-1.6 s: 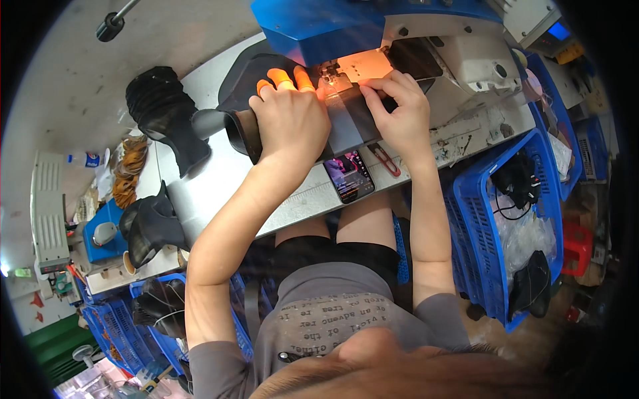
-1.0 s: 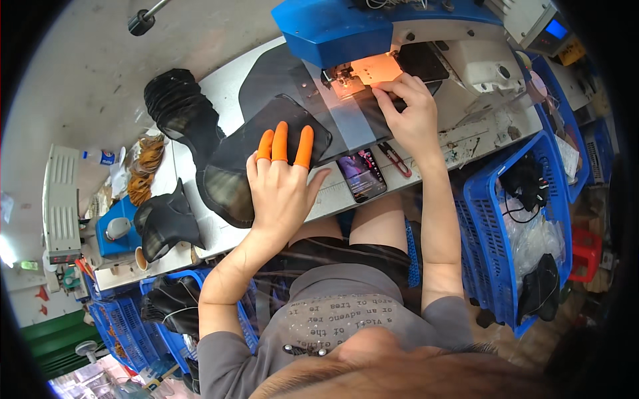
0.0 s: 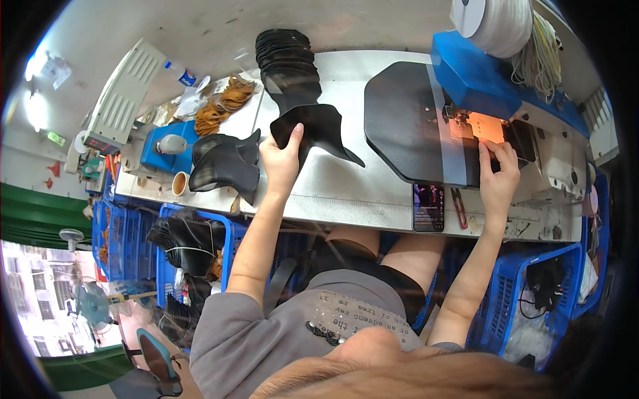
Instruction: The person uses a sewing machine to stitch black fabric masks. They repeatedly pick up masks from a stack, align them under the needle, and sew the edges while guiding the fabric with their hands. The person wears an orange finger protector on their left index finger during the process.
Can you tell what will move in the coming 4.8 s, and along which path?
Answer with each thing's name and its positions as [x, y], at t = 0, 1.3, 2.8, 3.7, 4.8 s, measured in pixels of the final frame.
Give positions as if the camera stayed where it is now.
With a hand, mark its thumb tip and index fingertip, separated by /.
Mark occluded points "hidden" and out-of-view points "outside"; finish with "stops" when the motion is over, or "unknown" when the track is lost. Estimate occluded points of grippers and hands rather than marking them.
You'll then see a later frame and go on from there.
black fabric piece: [312, 130] [219, 164] [231, 149] stops
black fabric piece: [293, 82] [293, 82] [370, 86] [382, 72] [378, 71]
left hand: [300, 126]/[301, 125] [245, 192]/[242, 172] [419, 141]/[422, 130] [426, 134]/[436, 121] [416, 120]/[431, 108]
right hand: [482, 146]/[483, 142] [412, 388]/[402, 378] [464, 192]/[461, 186] [450, 130]/[458, 130] [474, 146]/[476, 145]

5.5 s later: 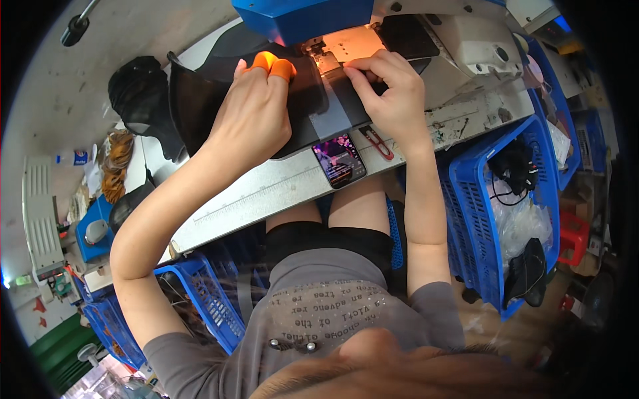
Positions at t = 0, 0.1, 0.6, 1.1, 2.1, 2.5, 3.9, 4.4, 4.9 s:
black fabric piece: [215, 98] [217, 95] [206, 72] [228, 106] [203, 157] [107, 215] [131, 212] stops
black fabric piece: [145, 105] [145, 105] [145, 105] [145, 105] [145, 105] [145, 105] [203, 74] [206, 75] [210, 71]
left hand: [275, 94]/[284, 70] [268, 99]/[287, 72] [267, 78]/[280, 55] [288, 80]/[274, 81] [271, 164]/[275, 124] [153, 204]/[133, 190] [290, 109]/[285, 84] stops
right hand: [350, 72]/[353, 71] [351, 72]/[353, 71] [351, 73]/[354, 71] [351, 73]/[354, 70] [355, 70]/[358, 69] [357, 71]/[359, 69] [364, 113]/[359, 109] [474, 381]/[466, 373] [472, 398]/[468, 381]

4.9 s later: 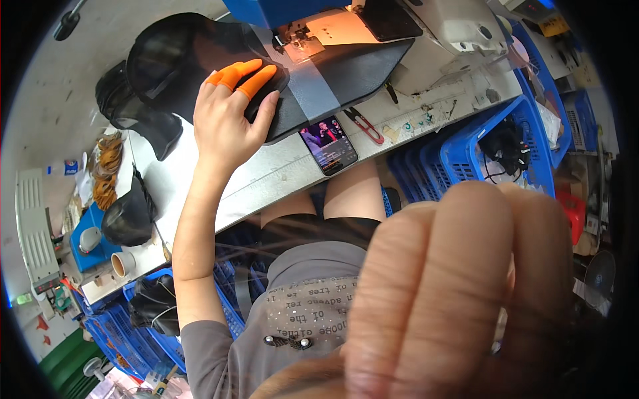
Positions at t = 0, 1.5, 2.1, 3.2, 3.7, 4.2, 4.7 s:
black fabric piece: [192, 66] [182, 60] [182, 59] [192, 74] [213, 95] [211, 104] [205, 140]
left hand: [273, 95]/[267, 71] [274, 78]/[270, 48] [268, 78]/[261, 52] [257, 73]/[249, 64] [265, 72]/[258, 49] [270, 82]/[252, 62] [279, 140]/[262, 99]
right hand: [505, 365]/[495, 349] [300, 56]/[309, 49] [336, 66]/[337, 60] stops

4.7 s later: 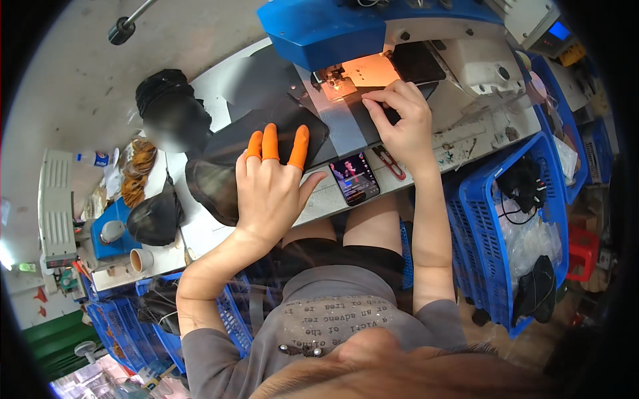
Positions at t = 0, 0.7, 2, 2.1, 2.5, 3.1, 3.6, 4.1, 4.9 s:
black fabric piece: [245, 160] [184, 147] [149, 219] stops
black fabric piece: [176, 120] [176, 120] [187, 119] [184, 122] [241, 97] [239, 88] [241, 69] [253, 52] [236, 67]
left hand: [311, 168]/[300, 130] [174, 151]/[179, 148] [206, 144]/[203, 134] [200, 131]/[198, 128] [310, 124]/[300, 110] [308, 117]/[312, 95] [299, 104]/[310, 85] [297, 94]/[308, 81] [296, 94]/[300, 79]
right hand: [368, 102]/[369, 99] [374, 99]/[375, 97] [371, 98]/[372, 95] [371, 99]/[372, 95] [354, 107]/[356, 102] [336, 96]/[344, 87] [335, 92]/[338, 83] [351, 92]/[348, 87] [369, 104]/[365, 99]

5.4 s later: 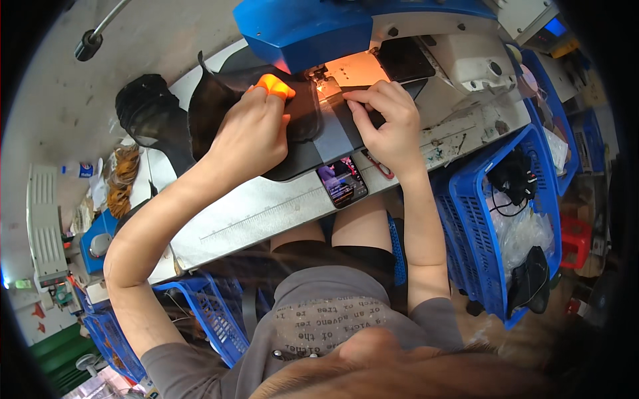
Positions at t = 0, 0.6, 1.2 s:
black fabric piece: [228, 108] [226, 94] [225, 117]
left hand: [281, 117]/[289, 95] [279, 104]/[288, 79] [287, 96]/[271, 88]

